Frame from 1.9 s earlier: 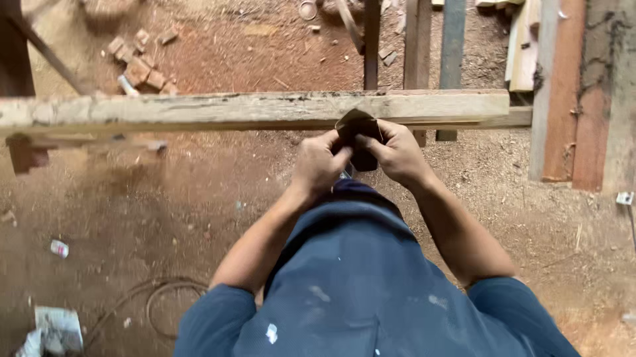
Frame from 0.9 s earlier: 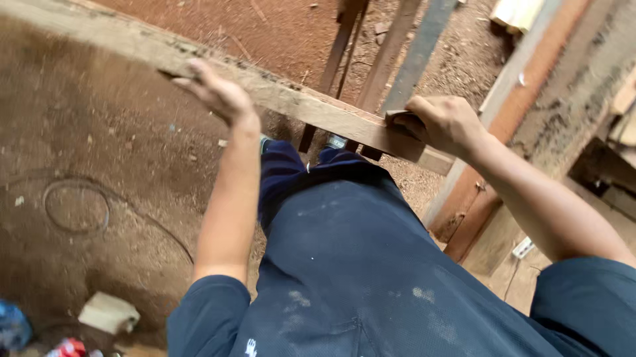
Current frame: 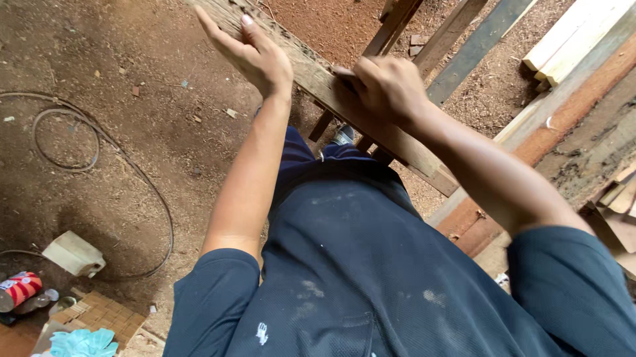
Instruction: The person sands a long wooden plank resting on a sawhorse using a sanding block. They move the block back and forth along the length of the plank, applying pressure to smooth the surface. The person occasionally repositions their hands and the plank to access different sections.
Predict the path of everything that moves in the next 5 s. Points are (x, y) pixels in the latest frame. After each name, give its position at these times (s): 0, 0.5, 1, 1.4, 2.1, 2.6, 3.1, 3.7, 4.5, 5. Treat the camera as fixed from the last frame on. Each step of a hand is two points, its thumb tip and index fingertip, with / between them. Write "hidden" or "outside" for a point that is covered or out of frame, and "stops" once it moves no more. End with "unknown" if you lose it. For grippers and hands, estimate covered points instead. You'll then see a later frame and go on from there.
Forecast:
folded piece of sandpaper: (346, 78) (415, 137) (426, 138) (437, 153) (384, 103) (347, 73) (310, 48) (289, 38) (367, 92) (291, 20)
left hand: (245, 21)/(194, 9) (248, 22)/(203, 7) (248, 22)/(208, 7) (250, 25)/(208, 11) (245, 21)/(198, 9) (248, 20)/(194, 12) (252, 27)/(199, 22) (253, 31)/(201, 27) (269, 37)/(211, 30) (199, 1)/(150, 16)
right hand: (345, 78)/(368, 83) (413, 139)/(417, 134) (421, 138)/(432, 138) (437, 146)/(445, 152) (382, 103)/(396, 107) (351, 75)/(358, 76) (319, 41)/(328, 45) (292, 24)/(301, 28) (369, 86)/(378, 88) (289, 15)/(304, 17)

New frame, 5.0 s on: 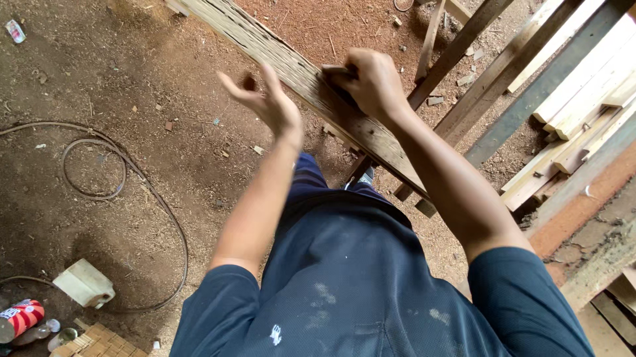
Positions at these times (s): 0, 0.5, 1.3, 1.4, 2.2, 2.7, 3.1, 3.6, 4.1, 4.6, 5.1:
folded piece of sandpaper: (338, 77) (326, 88) (347, 120) (354, 129) (413, 158) (387, 118) (369, 103) (399, 118) (409, 134) (385, 122) (382, 132)
left hand: (269, 64)/(221, 73) outside (326, 72)/(319, 26) (324, 67)/(313, 27) (341, 85)/(335, 40) (342, 80)/(356, 41) (341, 77)/(356, 30) (338, 95)/(360, 22) (304, 61)/(362, 35) (310, 76)/(365, 48) (320, 104)/(373, 63)
right hand: (337, 73)/(349, 75) (323, 81)/(337, 78) (339, 117)/(370, 90) (353, 136)/(381, 110) (367, 164)/(405, 149) (329, 145)/(380, 115) (305, 126)/(356, 100) (357, 128)/(397, 114) (369, 138)/(417, 137) (373, 131)/(382, 119) (384, 134)/(398, 119)

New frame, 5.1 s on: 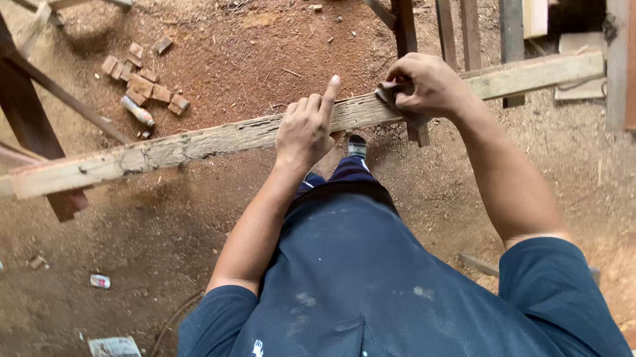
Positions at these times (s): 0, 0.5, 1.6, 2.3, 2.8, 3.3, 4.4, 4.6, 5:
folded piece of sandpaper: (394, 97) (381, 82) (474, 57) (475, 61) (380, 83) (340, 95) (327, 99) (369, 85) (321, 103)
left hand: (333, 134)/(331, 75) (321, 109)/(329, 67) (322, 128)/(317, 78) (321, 126)/(314, 80) (303, 128)/(300, 72) (306, 133)/(293, 74) (233, 110)/(203, 120) stops
right hand: (397, 97)/(393, 75) (383, 74)/(397, 74) (473, 54)/(490, 47) (469, 55)/(492, 51) (383, 85)/(393, 70) (343, 81)/(353, 80) (338, 93)/(349, 80) (374, 82)/(388, 73) (330, 90)/(341, 85)

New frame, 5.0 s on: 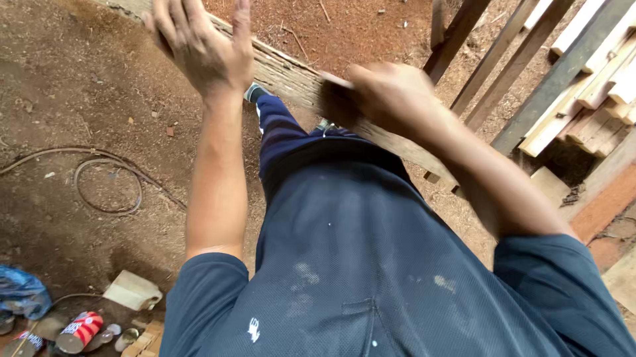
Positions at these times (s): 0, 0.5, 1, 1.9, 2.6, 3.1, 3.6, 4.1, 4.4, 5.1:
folded piece of sandpaper: (336, 89) (311, 85) (299, 94) (290, 72) (322, 103) (360, 124) (209, 80) (259, 79) (243, 75) (371, 143)
left hand: (241, 2)/outside (237, 8)/outside (211, 17)/outside (208, 23)/outside (322, 124)/(310, 86) (369, 161)/(358, 105) (198, 95)/(195, 59) (270, 105)/(268, 66) (222, 96)/(254, 63) (324, 139)/(347, 125)
right hand: (354, 85)/(367, 91) (330, 81)/(344, 84) (317, 86)/(326, 83) (286, 76)/(276, 71) (324, 77)/(329, 65) (387, 183)/(417, 125) (367, 173)/(388, 108) (365, 165)/(393, 100) (369, 163)/(389, 101) (371, 160)/(386, 102)

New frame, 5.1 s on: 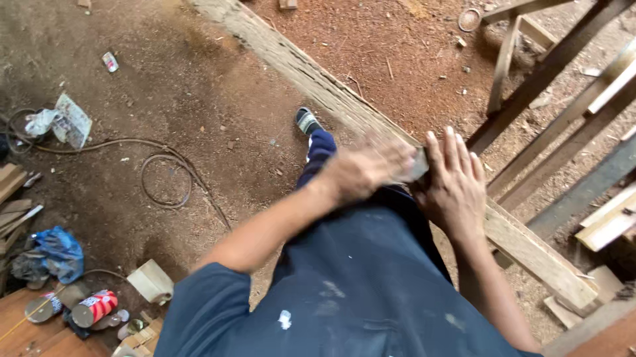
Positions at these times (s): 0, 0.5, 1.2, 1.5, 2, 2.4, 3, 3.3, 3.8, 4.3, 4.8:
folded piece of sandpaper: (411, 163) (376, 118) (312, 59) (282, 23) (280, 49) (264, 31) (380, 119) (357, 96) (377, 99) (359, 93) (340, 84)
left hand: (370, 149)/(394, 141) (352, 116)/(364, 100) (315, 83)/(326, 64) (299, 42)/(303, 32) (283, 54)/(300, 39) (288, 62)/(300, 46) (355, 118)/(377, 103) (330, 106)/(346, 89) (361, 126)/(377, 106) (350, 125)/(356, 98) (325, 92)/(329, 86)
right hand: (406, 181)/(434, 132) (411, 182)/(438, 125) (405, 178)/(442, 125) (408, 178)/(442, 124) (412, 163)/(434, 131) (399, 166)/(440, 122) (406, 181)/(447, 137) (384, 171)/(427, 123) (385, 164)/(422, 116) (386, 161)/(418, 114) (387, 151)/(421, 109)

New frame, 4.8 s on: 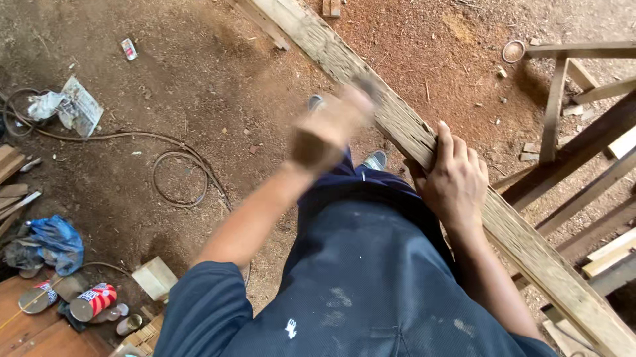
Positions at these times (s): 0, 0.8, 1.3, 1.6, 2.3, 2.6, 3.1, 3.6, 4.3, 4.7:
folded piece of sandpaper: (366, 91) (355, 87) (384, 105) (323, 46) (343, 58) (297, 11) (400, 92) (361, 64) (324, 26) (344, 31)
left hand: (350, 98)/(354, 93) (351, 106)/(362, 99) (367, 113)/(374, 104) (334, 71)/(337, 59) (349, 72)/(344, 62) (328, 56)/(325, 45) (349, 81)/(350, 68) (349, 80)/(354, 66) (283, 14)/outside outside
right hand: (405, 163)/(444, 123) (404, 162)/(443, 121) (404, 162)/(441, 119) (406, 162)/(443, 120) (411, 161)/(446, 120) (413, 163)/(443, 119) (409, 157)/(443, 118) (403, 165)/(436, 127) (404, 173)/(440, 134) (426, 185)/(460, 144)

